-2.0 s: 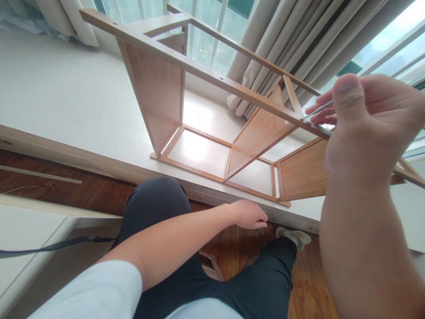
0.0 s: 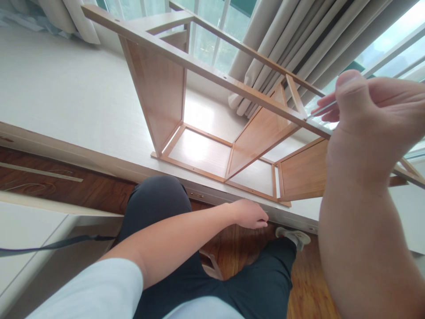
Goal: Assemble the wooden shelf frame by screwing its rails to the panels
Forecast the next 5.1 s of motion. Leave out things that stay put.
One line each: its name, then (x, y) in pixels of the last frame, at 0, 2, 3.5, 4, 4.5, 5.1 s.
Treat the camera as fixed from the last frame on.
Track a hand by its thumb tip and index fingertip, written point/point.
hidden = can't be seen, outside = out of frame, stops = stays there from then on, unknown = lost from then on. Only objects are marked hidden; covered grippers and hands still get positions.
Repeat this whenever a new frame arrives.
right hand: (347, 78)/(324, 101) (338, 88)/(340, 88) unknown

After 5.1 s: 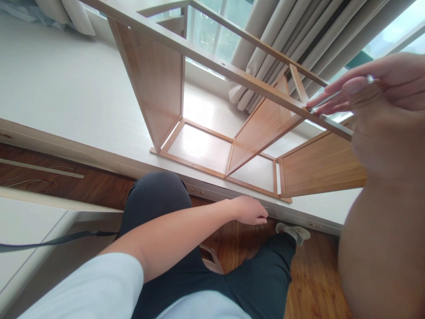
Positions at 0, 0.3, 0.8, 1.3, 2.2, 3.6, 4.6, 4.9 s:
silver hex key: (335, 96) (336, 97) (341, 94) (339, 94) (327, 101) (331, 98) stops
right hand: (337, 89)/(333, 88) (337, 84)/(327, 92) (375, 85)/(337, 87) (369, 85)/(334, 94) (346, 70)/(327, 94) (335, 89)/(326, 91) (345, 75)/(332, 87) (345, 79)/(333, 91)

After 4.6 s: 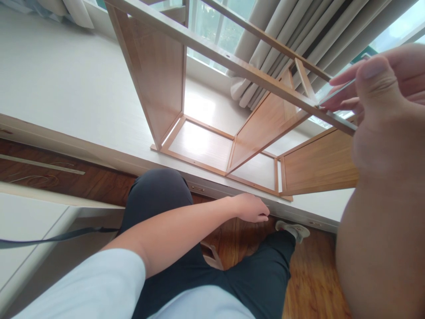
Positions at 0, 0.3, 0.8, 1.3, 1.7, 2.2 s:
right hand: (356, 67)/(341, 80) (355, 72)/(342, 85) (359, 74)/(348, 100) unknown

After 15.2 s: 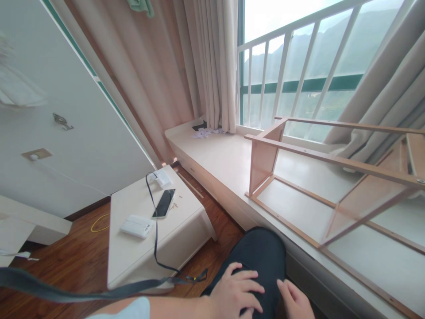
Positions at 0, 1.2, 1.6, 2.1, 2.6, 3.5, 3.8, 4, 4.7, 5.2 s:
left hand: (249, 309)/(259, 314) (248, 310)/(259, 313) (249, 310)/(259, 314) (250, 311)/(260, 314) (251, 311)/(260, 315) (251, 307)/(260, 312) (241, 277)/(250, 281) (224, 247)/(231, 250) (173, 207)/(175, 205) (176, 207)/(177, 207)

